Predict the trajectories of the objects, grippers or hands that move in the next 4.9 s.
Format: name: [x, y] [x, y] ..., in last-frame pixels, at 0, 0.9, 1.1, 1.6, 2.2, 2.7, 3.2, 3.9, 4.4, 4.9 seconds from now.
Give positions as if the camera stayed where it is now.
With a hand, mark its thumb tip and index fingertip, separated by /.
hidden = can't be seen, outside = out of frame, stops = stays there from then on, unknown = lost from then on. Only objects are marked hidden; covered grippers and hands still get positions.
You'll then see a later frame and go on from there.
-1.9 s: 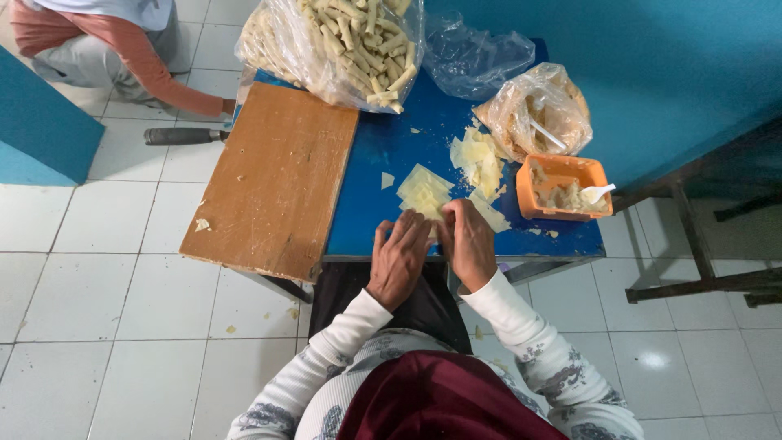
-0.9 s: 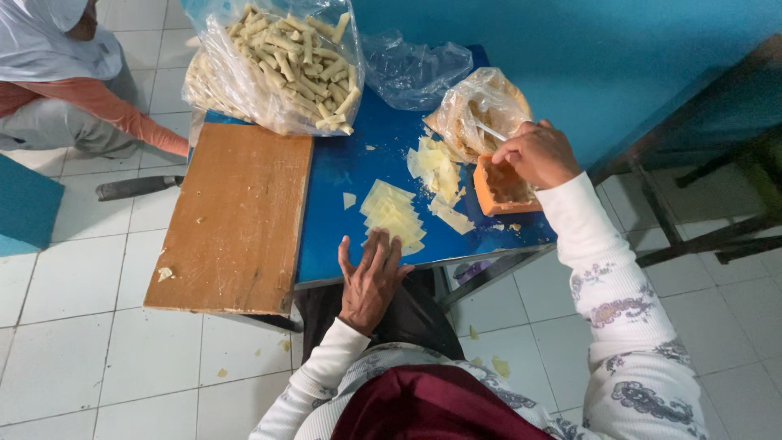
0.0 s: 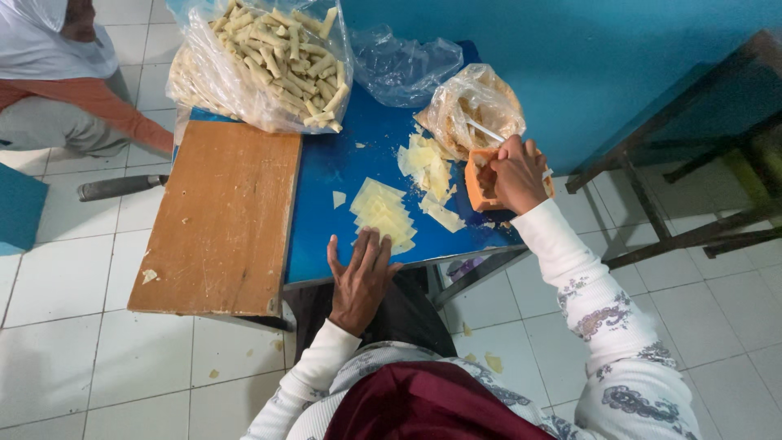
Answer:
left hand: [398, 264]/[387, 238] [395, 262]/[378, 231] [393, 260]/[378, 229] [396, 252]/[379, 234] [399, 248]/[380, 230] [400, 246]/[381, 229] [398, 248]/[380, 231] [399, 249]/[381, 230] [391, 249]/[376, 233] [391, 247]/[376, 233]
right hand: [500, 179]/[492, 175] [417, 230]/[391, 210] [426, 220]/[401, 200] [421, 217]/[381, 206] [408, 203]/[372, 189] [416, 199]/[383, 181] [408, 212]/[371, 204] [428, 165]/[394, 152] [492, 208]/[483, 187] [429, 206]/[392, 184]

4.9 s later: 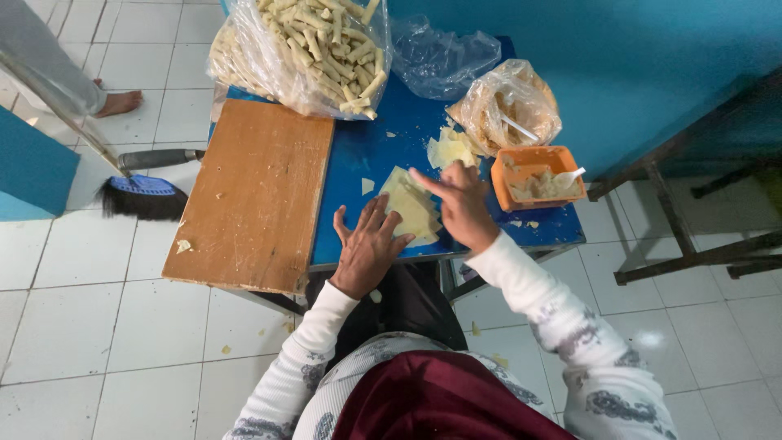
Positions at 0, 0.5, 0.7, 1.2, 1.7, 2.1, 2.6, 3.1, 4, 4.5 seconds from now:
white plastic filling spoon: [517, 127] [517, 127] [517, 127] [514, 120] [510, 136] [518, 137] [520, 131] [518, 131] [426, 229] [518, 137]
left hand: [411, 236]/[396, 221] [413, 233]/[398, 219] [402, 228]/[395, 220] [397, 230]/[385, 218] [393, 235]/[383, 233] [393, 233]/[390, 230] [394, 239]/[385, 213] stops
right hand: [451, 199]/[417, 172] [475, 160]/[451, 140] [518, 125]/[516, 115] [526, 129]/[519, 126] [517, 139]/[518, 135] [530, 141]/[526, 139] [537, 136]/[535, 135] [532, 135]/[531, 132] [449, 235]/[439, 231] [533, 151]/[526, 147]

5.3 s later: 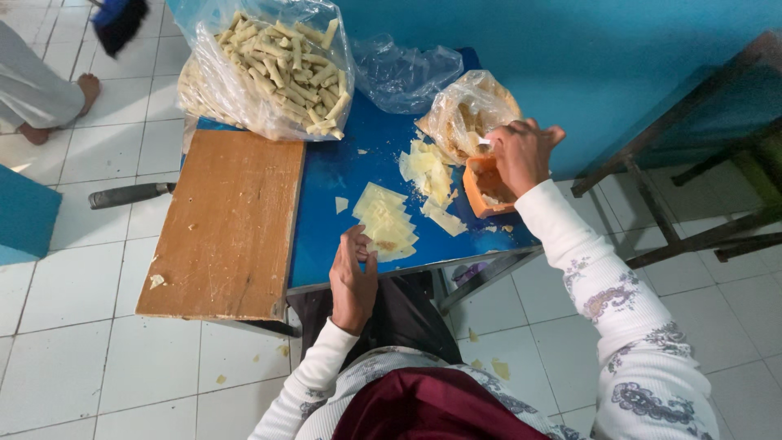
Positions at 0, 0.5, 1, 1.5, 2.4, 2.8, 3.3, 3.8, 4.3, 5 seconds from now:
white plastic filling spoon: [480, 141] [492, 139] [403, 246] [478, 150] [472, 130] stops
pale yellow pastry wrapper: [391, 246] [391, 246] [391, 246] [391, 246] [390, 248] [391, 236] [388, 240] [389, 236] [393, 230] [389, 199]
left hand: [372, 253]/[362, 226] [372, 253]/[360, 225] [374, 248]/[361, 222] [391, 260]/[379, 226] [385, 258]/[389, 246] [386, 236]/[384, 234] [388, 241]/[388, 236] [390, 240]/[387, 233] [385, 232]/[385, 225] [395, 261]/[395, 235]
right hand: [499, 143]/[494, 145] [509, 144]/[508, 138] [429, 249]/[418, 244] [494, 162]/[495, 160] [396, 255]/[398, 241] [400, 239]/[399, 230] [395, 245]/[395, 237] [396, 240]/[393, 232] [413, 246]/[398, 225] [399, 202]/[391, 176]

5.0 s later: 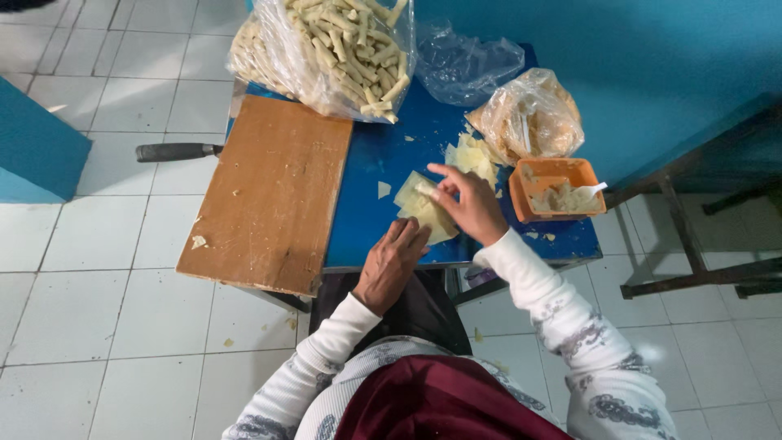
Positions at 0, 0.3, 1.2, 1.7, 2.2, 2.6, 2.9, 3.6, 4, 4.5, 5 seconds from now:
white plastic filling spoon: [527, 130] hidden hidden [530, 120] [458, 214] [438, 233] [474, 204] hidden hidden hidden hidden
pale yellow pastry wrapper: [428, 189] [378, 9] hidden hidden hidden hidden hidden hidden hidden hidden hidden
left hand: [425, 253]/[429, 227] [427, 256]/[432, 227] [424, 253]/[430, 228] [411, 240]/[405, 222] [404, 233]/[398, 227] [401, 233]/[399, 228] [400, 231]/[398, 229] [409, 232]/[409, 229] [420, 234]/[418, 221] [429, 248]/[424, 221] [426, 250]/[424, 225]
right hand: [434, 194]/[430, 166] [413, 6]/outside [536, 120]/[537, 123] [537, 124]/[533, 126] [480, 223]/[477, 219] [475, 253]/[462, 233] [505, 227]/[500, 217] [453, 241]/[459, 228] [452, 234]/[457, 227] [452, 229]/[456, 222] [439, 237]/[436, 229]

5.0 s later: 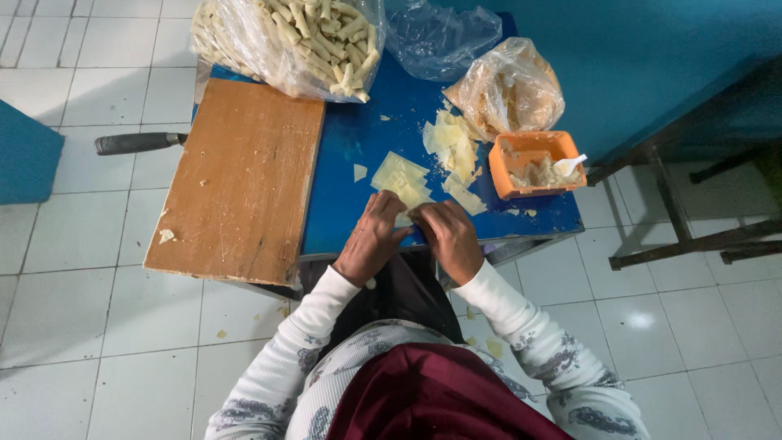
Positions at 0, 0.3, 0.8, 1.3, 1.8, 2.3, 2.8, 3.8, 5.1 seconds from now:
pale yellow pastry wrapper: [407, 216] [407, 203] [405, 209] [406, 204] [409, 191] [410, 176] hidden hidden hidden
left hand: [408, 233]/[405, 208] [402, 203]/[402, 201] [404, 208]/[403, 206] [403, 198]/[401, 193] [393, 233]/[404, 211] [409, 235]/[412, 211] [415, 239]/[418, 213] [406, 236]/[412, 214] [389, 212]/[378, 205]
right hand: [420, 219]/[417, 211] [417, 202]/[419, 198] [413, 213]/[415, 207] [415, 208]/[416, 201] [430, 208]/[414, 183] [415, 182]/[408, 155] unknown

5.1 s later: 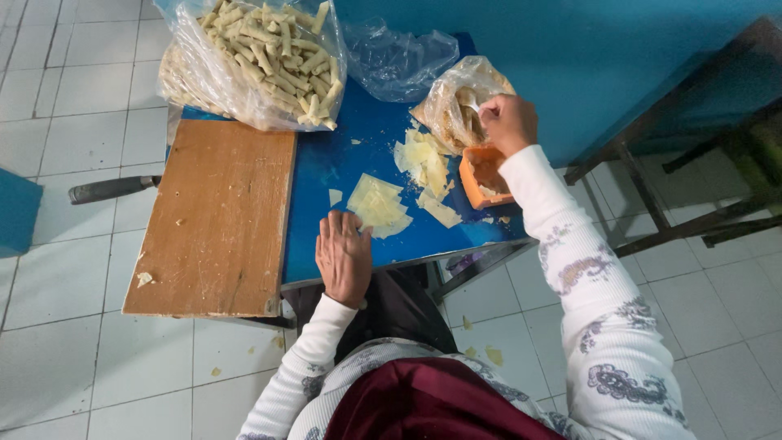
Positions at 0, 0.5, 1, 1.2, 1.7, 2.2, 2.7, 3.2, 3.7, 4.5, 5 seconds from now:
white plastic filling spoon: [474, 106] [408, 205] [401, 215] [408, 209] [481, 109] [473, 117] stops
left hand: [370, 232]/[358, 226] [367, 226]/[358, 214] [371, 220]/[365, 204] [372, 220]/[367, 203] [386, 236]/[375, 208] [380, 229]/[375, 208] [379, 227]/[377, 214] [375, 214]/[377, 213] [385, 224]/[381, 218] [381, 220]/[381, 209] [379, 218]/[378, 204]
right hand: [477, 106]/[477, 108] [430, 211]/[430, 206] [422, 217]/[420, 212] [427, 209]/[427, 204] [488, 115]/[488, 115] [405, 236]/[407, 213] [406, 234]/[408, 215] [393, 213]/[393, 206] [394, 221]/[393, 214] [391, 216]/[390, 204] [390, 213]/[388, 201]

